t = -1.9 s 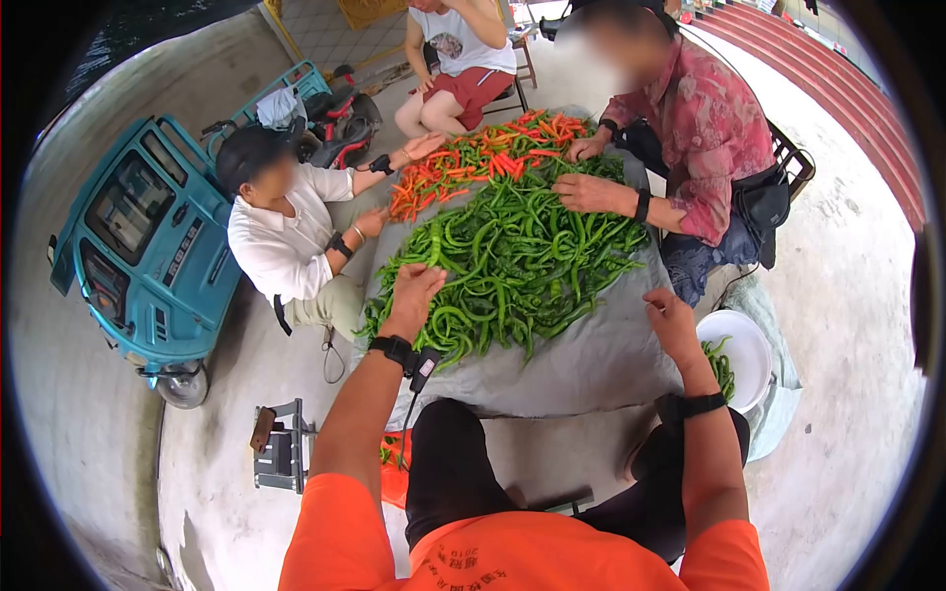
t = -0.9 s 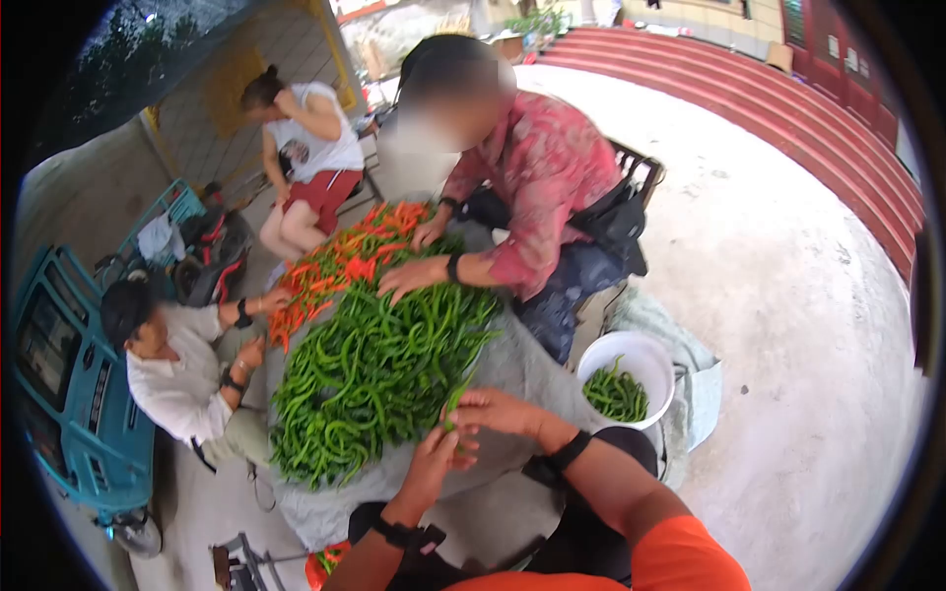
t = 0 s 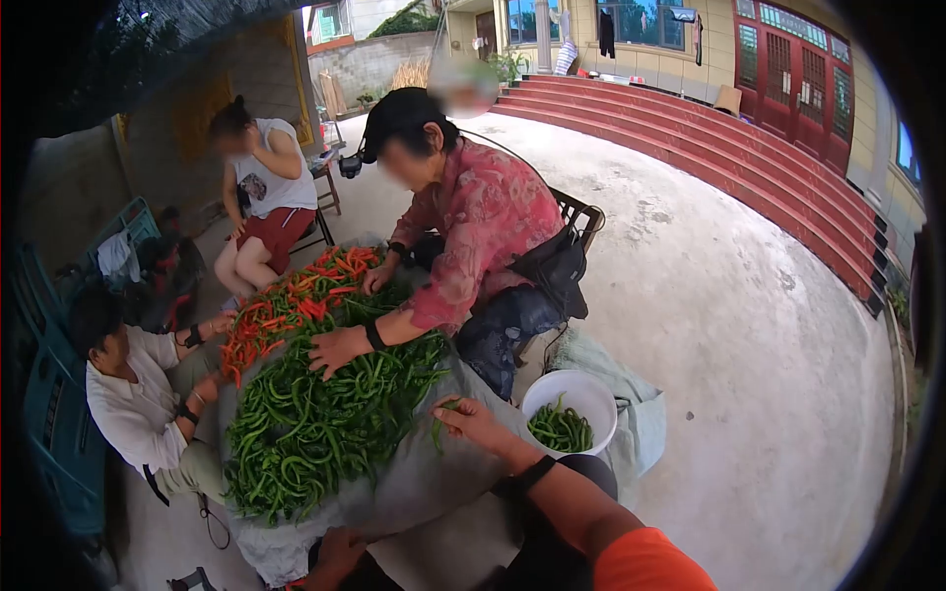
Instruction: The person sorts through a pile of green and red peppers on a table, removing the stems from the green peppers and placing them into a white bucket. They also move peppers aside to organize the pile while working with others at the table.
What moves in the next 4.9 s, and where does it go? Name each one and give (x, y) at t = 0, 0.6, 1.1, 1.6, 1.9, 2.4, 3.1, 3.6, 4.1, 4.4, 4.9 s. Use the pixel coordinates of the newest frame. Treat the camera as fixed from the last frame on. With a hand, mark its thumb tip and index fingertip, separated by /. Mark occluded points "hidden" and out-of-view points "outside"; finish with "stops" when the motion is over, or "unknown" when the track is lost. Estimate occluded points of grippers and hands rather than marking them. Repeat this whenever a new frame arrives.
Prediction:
long light green pepper: (439, 423) (549, 368) (565, 366) hidden hidden hidden hidden hidden hidden hidden hidden
left hand: (370, 545)/(354, 531) (368, 574)/(338, 541) (368, 570)/(343, 539) (365, 565)/(340, 539) (338, 548)/(320, 534) (320, 517)/(306, 500) (295, 467)/(292, 457) (324, 435)/(306, 420) (314, 436)/(301, 429) (277, 424)/(267, 420) (256, 390)/(249, 378)
right hand: (436, 413)/(434, 413) (548, 366)/(553, 356) (557, 370)/(566, 354) (533, 372)/(533, 365) (522, 379)/(521, 371) (507, 385)/(503, 379) (472, 397)/(466, 392) (451, 400)/(446, 397) (448, 402)/(443, 399) (451, 400)/(446, 398) (457, 398)/(451, 395)

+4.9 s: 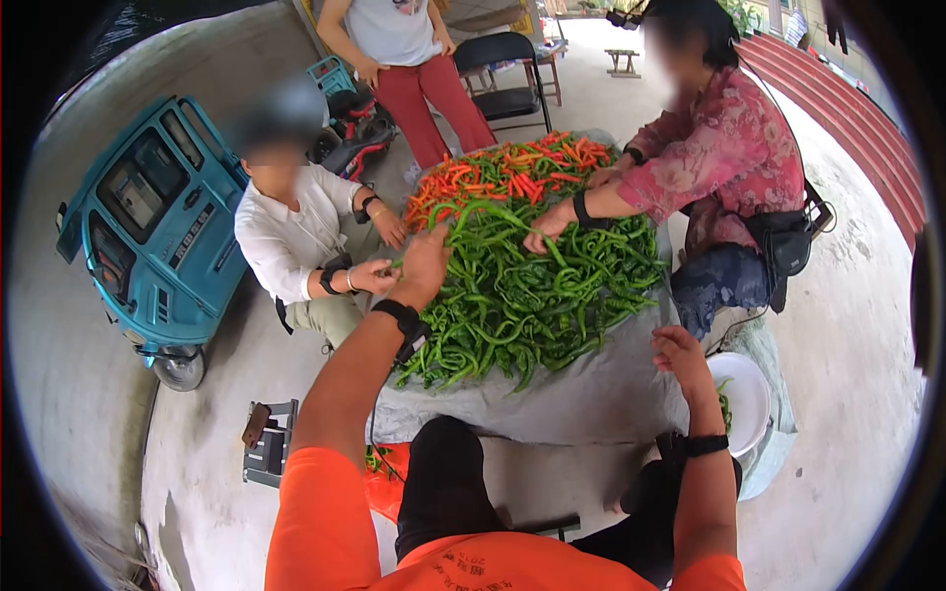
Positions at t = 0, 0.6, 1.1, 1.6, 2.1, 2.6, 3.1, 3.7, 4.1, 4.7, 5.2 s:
left hand: (447, 251)/(442, 236) (477, 297)/(480, 274) (531, 307)/(544, 271) (512, 323)/(541, 273) (514, 316)/(539, 273) (512, 325)/(528, 286) (522, 306)/(520, 275) (500, 248)/(483, 231) (515, 252)/(498, 224) (478, 287)/(486, 259) (513, 339)/(502, 337)
right hand: (662, 340)/(656, 334) (643, 348)/(639, 342) (639, 355)/(637, 348) (635, 364)/(632, 355) (639, 369)/(635, 361) (634, 368)/(631, 361) (623, 365)/(622, 359) (619, 373)/(618, 364) (624, 374)/(622, 366) (619, 370)/(618, 364) (588, 351)/(586, 349)

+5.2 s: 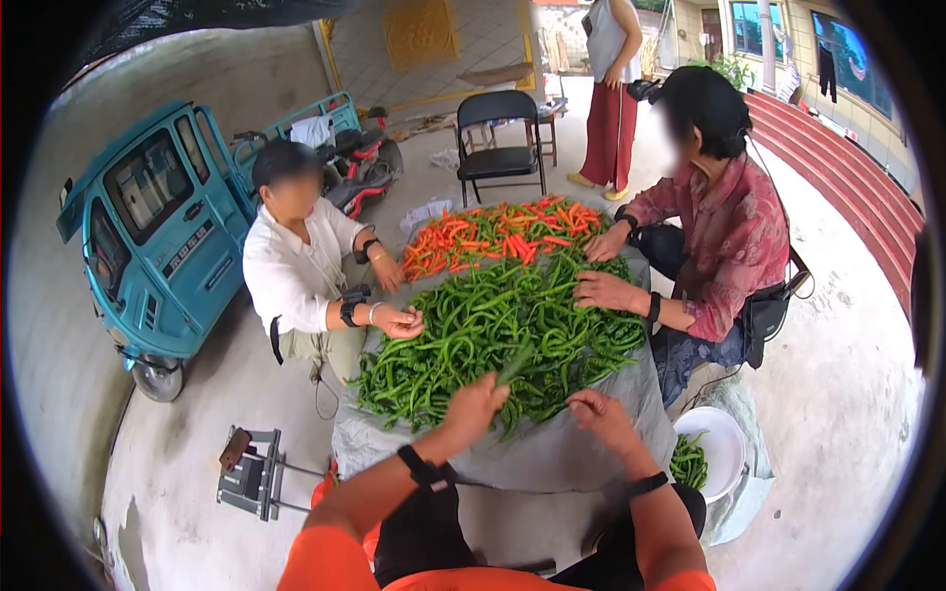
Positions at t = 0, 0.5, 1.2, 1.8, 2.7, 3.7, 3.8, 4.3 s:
straight dark green pepper: (513, 366) (575, 418) (570, 428) (562, 444) (632, 431) hidden hidden hidden
left hand: (506, 392)/(495, 390) (571, 439)/(567, 439) (572, 446)/(566, 447) (564, 459)/(555, 463) (492, 471)/(483, 468) (483, 470)/(484, 457) (489, 421)/(497, 407) (504, 394)/(496, 395)
right hand: (573, 405)/(571, 404) (579, 411)/(568, 416) (579, 413)/(566, 422) (574, 421)/(565, 431) (641, 409)/(630, 414) (712, 397)/(698, 395) (706, 392)/(694, 390) (698, 386)/(690, 385)

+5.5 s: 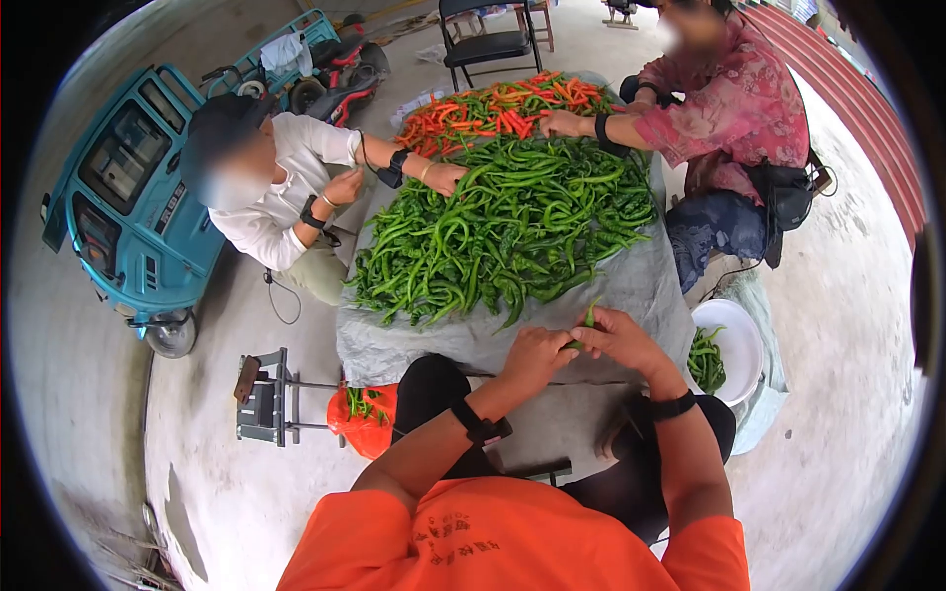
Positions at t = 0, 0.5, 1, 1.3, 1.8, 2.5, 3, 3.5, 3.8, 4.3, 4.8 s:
curved green pepper: (587, 322) (670, 281) (742, 325) hidden hidden hidden hidden hidden hidden hidden hidden
hooked green pepper: hidden hidden hidden hidden hidden hidden hidden hidden hidden (491, 261) (543, 280)
left hand: (574, 354)/(568, 344) (490, 306)/(490, 290) (445, 243)/(444, 236) (439, 237)/(435, 235) (411, 242)/(418, 246) (408, 224)/(403, 221) (497, 204)/(503, 193) (406, 251)/(394, 220) (410, 237)/(400, 225) (509, 289)/(509, 281) (568, 296)/(559, 293)
right hand: (577, 333)/(578, 335) (687, 273)/(683, 281) (756, 320)/(741, 322) (739, 299)/(725, 297) (721, 290)/(712, 286) (716, 288)/(709, 285) (698, 276)/(691, 272) (681, 267)/(673, 265) (668, 263)/(661, 262) (580, 295)/(579, 261) (544, 332)/(537, 302)

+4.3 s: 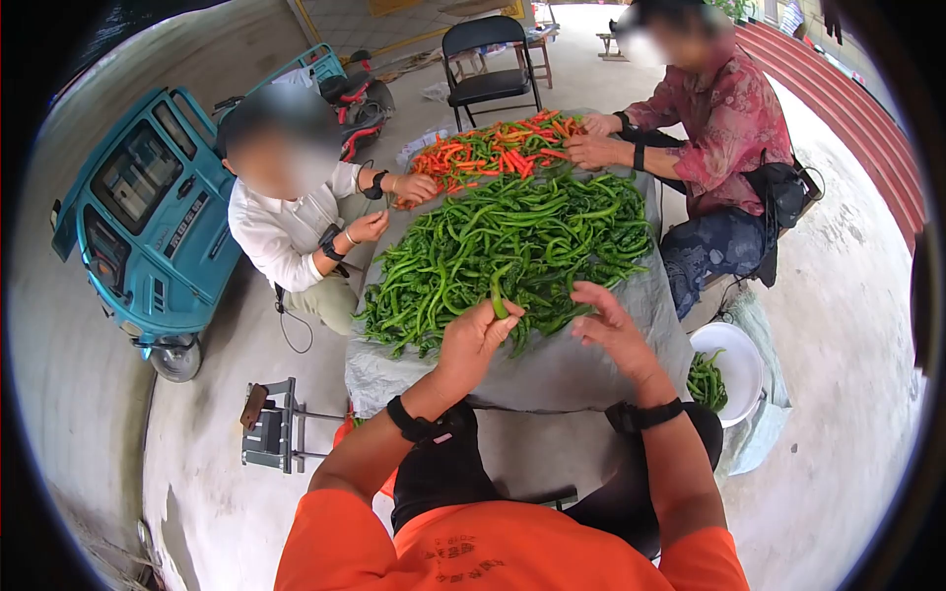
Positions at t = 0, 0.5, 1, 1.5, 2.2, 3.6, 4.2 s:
hooked green pepper: (497, 293) (544, 309) (575, 293) (671, 301) hidden hidden hidden
left hand: (513, 318)/(514, 311) (568, 322)/(560, 320) (493, 385)/(483, 373) (463, 436)/(434, 395) (466, 435)/(438, 397) (559, 278)/(559, 262) (580, 272)/(571, 253)
right hand: (580, 322)/(578, 291) (547, 358)/(540, 330) (572, 331)/(562, 327) (651, 309)/(646, 309) (704, 309)/(699, 309) (670, 283)/(661, 281) (689, 283)/(681, 281)

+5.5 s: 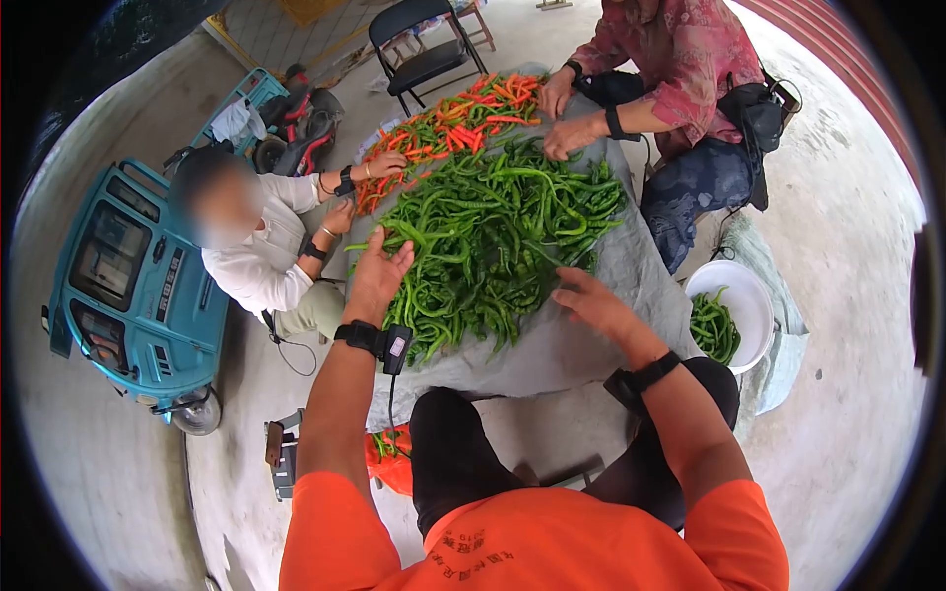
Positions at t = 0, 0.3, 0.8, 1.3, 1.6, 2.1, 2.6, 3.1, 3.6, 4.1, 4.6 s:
thin bent green pepper: hidden hidden hidden hidden hidden hidden hidden hidden hidden (502, 263) (539, 292)
left hand: (380, 229)/(386, 233) (394, 283)/(391, 277) (370, 283)/(370, 276) (389, 276)/(384, 270) (401, 262)/(375, 244) (469, 262)/(476, 243) (471, 265)/(475, 243) (463, 249)/(462, 236) (460, 263)/(446, 257) (499, 287)/(481, 284) (536, 306)/(549, 312)

